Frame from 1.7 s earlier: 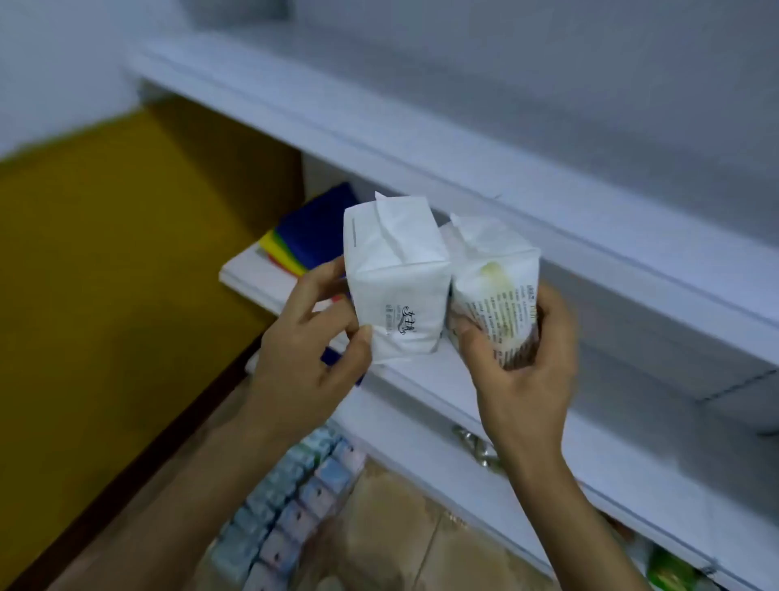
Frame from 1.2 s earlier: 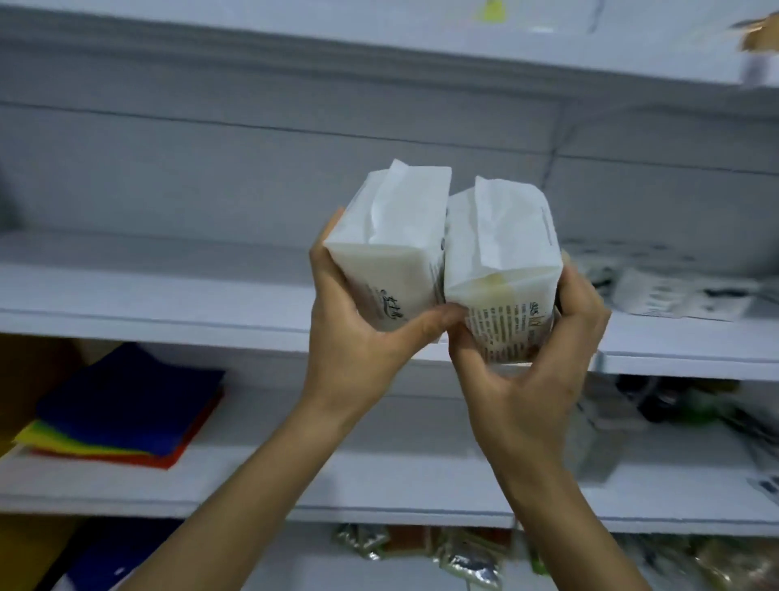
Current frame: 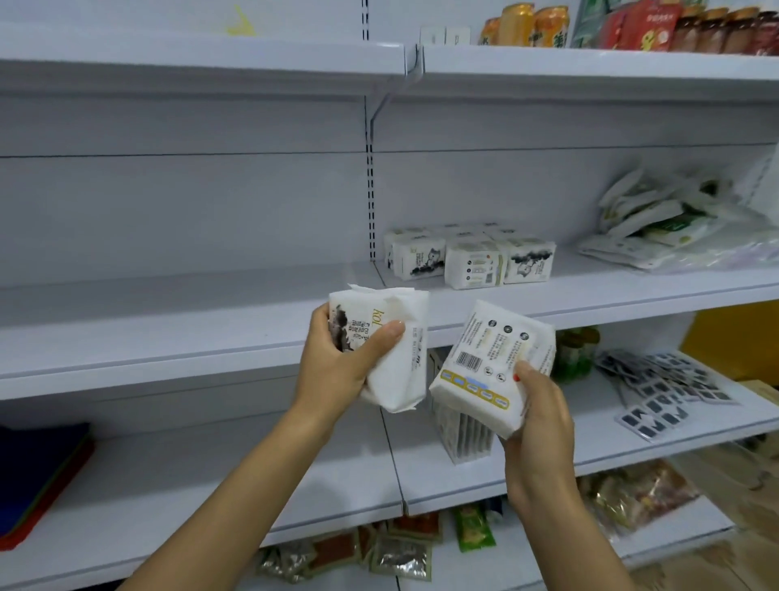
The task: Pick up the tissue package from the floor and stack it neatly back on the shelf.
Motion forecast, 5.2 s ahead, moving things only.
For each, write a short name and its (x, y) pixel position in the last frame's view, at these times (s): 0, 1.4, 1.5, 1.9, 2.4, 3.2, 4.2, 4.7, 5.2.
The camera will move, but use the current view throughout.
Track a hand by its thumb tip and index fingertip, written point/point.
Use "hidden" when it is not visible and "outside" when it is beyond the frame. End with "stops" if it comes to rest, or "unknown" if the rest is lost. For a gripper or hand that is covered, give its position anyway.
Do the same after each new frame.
white tissue pack with cat print: (380, 345) (423, 256) (424, 263) (426, 266) (433, 265) stops
white tissue pack with printed text: (493, 366) (506, 266) (508, 266) (492, 283) (476, 286) stops
left hand: (400, 332)/(363, 300) (426, 260)/(401, 247) (421, 267)/(402, 257) (433, 283)/(405, 260) (438, 281)/(405, 248) (444, 287)/(412, 258) outside outside outside
right hand: (512, 366)/(510, 356) (504, 264)/(518, 240) (506, 265)/(513, 238) (509, 270)/(498, 245) (491, 301)/(496, 260) (493, 288)/(497, 256) outside outside outside

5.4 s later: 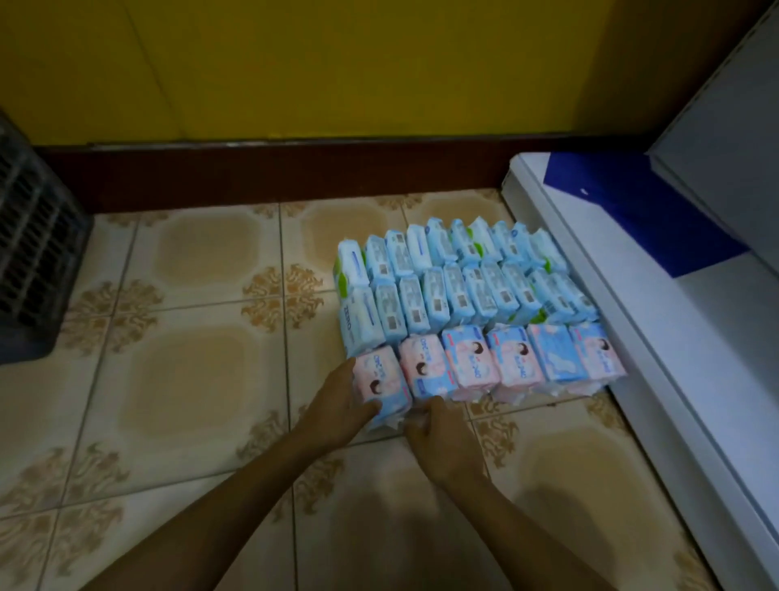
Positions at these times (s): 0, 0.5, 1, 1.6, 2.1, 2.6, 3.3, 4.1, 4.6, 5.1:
pink and blue tissue pack: (382, 385) (383, 405) (385, 319) hidden hidden hidden hidden hidden hidden hidden
left hand: (384, 397)/(370, 351) (378, 391)/(363, 376) (385, 349)/(351, 291) unknown
right hand: (395, 424)/(408, 414) (385, 428)/(392, 419) (402, 314)/(418, 311) unknown

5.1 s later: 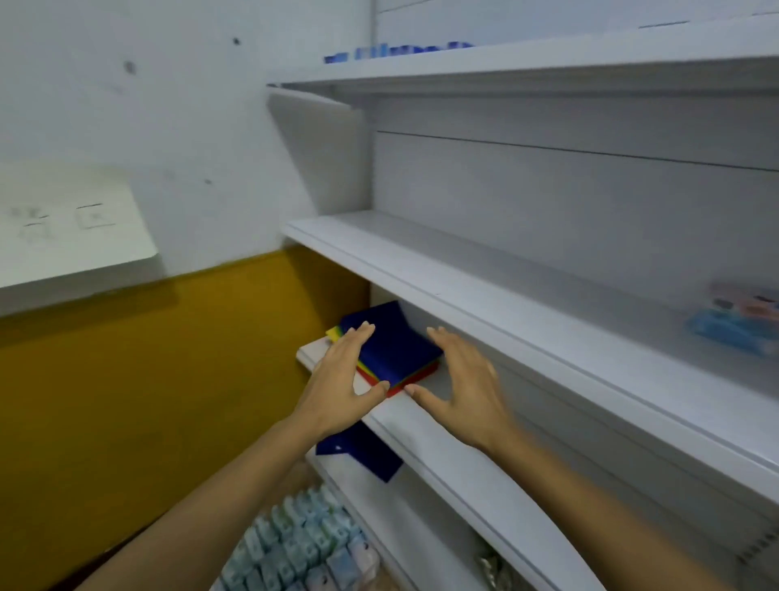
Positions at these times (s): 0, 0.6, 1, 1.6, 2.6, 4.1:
pink and blue tissue pack: (320, 580) (320, 580) (320, 580) outside (261, 517) outside
left hand: (391, 379)/(374, 321) (237, 514)/(224, 483) outside outside (259, 531)/(254, 506) outside
right hand: (407, 383)/(427, 326) (259, 518)/(276, 477) outside/(289, 587) outside (268, 526)/(280, 496) outside

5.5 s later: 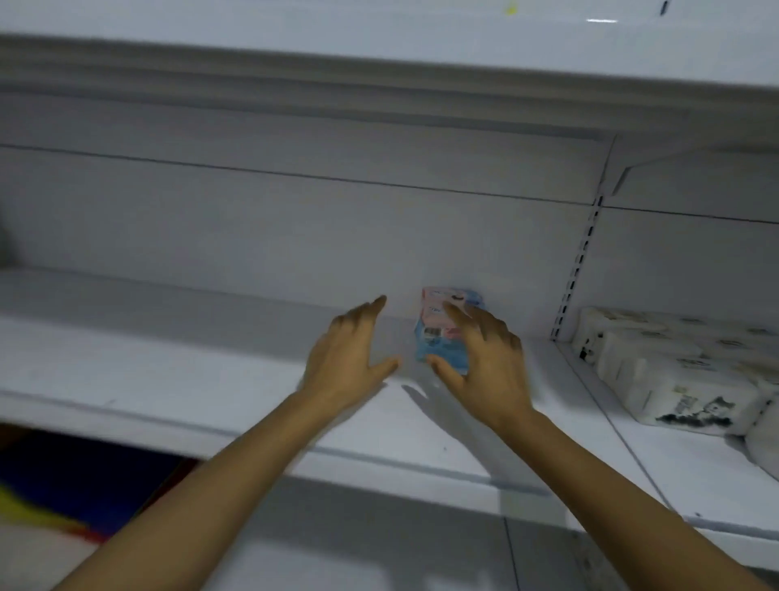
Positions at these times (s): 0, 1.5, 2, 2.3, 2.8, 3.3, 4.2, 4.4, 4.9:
pink and blue tissue pack: outside outside outside outside outside outside (529, 484) (495, 381) (457, 360)
left hand: (396, 357)/(374, 294) outside outside outside outside outside (503, 540)/(451, 433) (473, 409)/(445, 350) (440, 379)/(418, 340)
right hand: (424, 362)/(441, 315) outside outside outside outside outside (547, 536)/(587, 451) (503, 410)/(532, 358) (468, 384)/(484, 356)

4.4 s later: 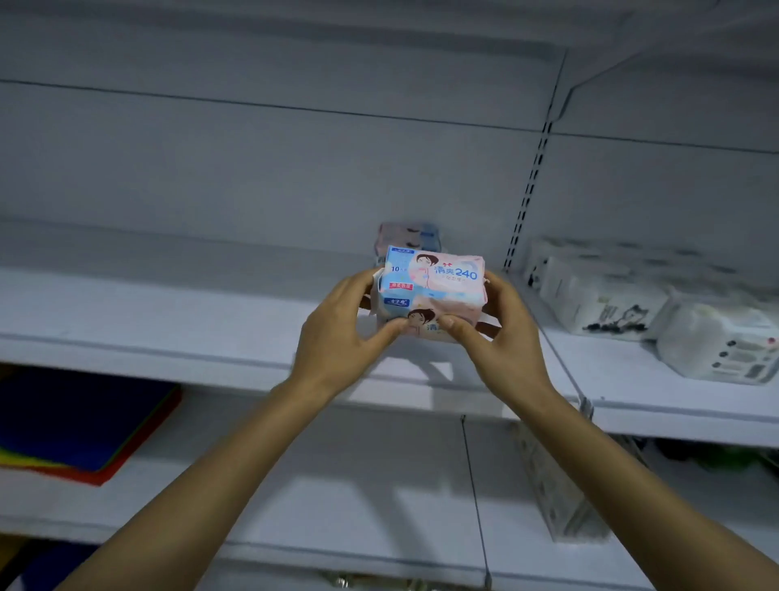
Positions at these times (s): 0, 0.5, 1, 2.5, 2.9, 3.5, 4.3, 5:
pink and blue tissue pack: (431, 290) (410, 290) (404, 286) hidden hidden hidden hidden (417, 283)
left hand: (410, 314)/(387, 265) (391, 300)/(371, 266) (383, 298)/(361, 263) outside outside outside outside outside
right hand: (435, 312)/(464, 267) (417, 303)/(430, 277) (424, 305)/(446, 275) outside outside outside outside outside/(37, 544)

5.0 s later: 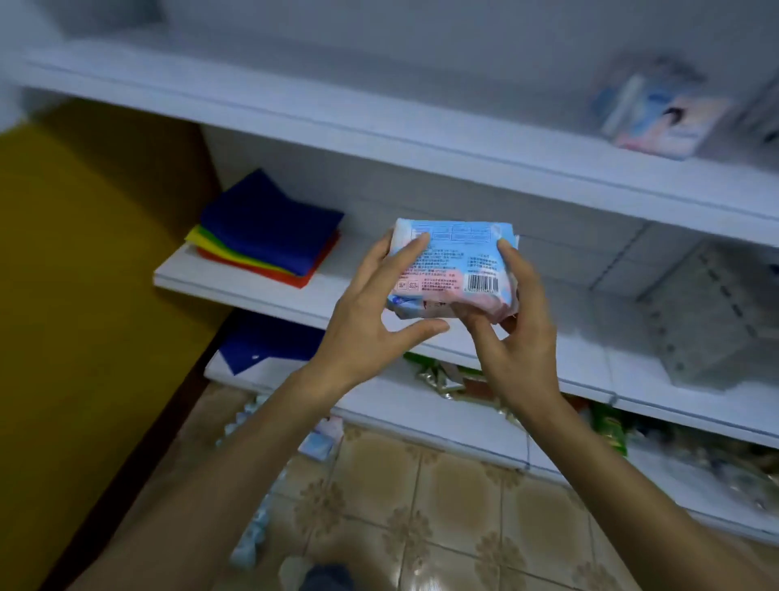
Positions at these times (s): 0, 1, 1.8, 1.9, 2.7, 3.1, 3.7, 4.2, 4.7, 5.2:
pink and blue tissue pack: (453, 268) (661, 90) (587, 68) (589, 65) (696, 52) hidden hidden hidden hidden hidden
pink and blue tissue pack: (316, 446) (316, 446) (316, 446) (316, 446) (316, 446) (316, 446) (316, 446) (316, 446) (311, 450) (163, 379)
left hand: (454, 317)/(428, 231) (620, 133)/(623, 74) (575, 83)/(564, 41) (578, 78)/(560, 32) (528, 261)/(524, 181) (333, 410)/(295, 353) (220, 427)/(192, 408) (309, 458)/(296, 458) (303, 458)/(293, 465) (165, 373)/(129, 381)
right hand: (468, 304)/(508, 245) (690, 146)/(729, 94) (624, 108)/(639, 84) (621, 110)/(638, 83) (562, 280)/(567, 219) (395, 393)/(388, 330) (309, 415)/(315, 406) (315, 442)/(323, 440) (311, 449)/(319, 449) (187, 383)/(203, 380)

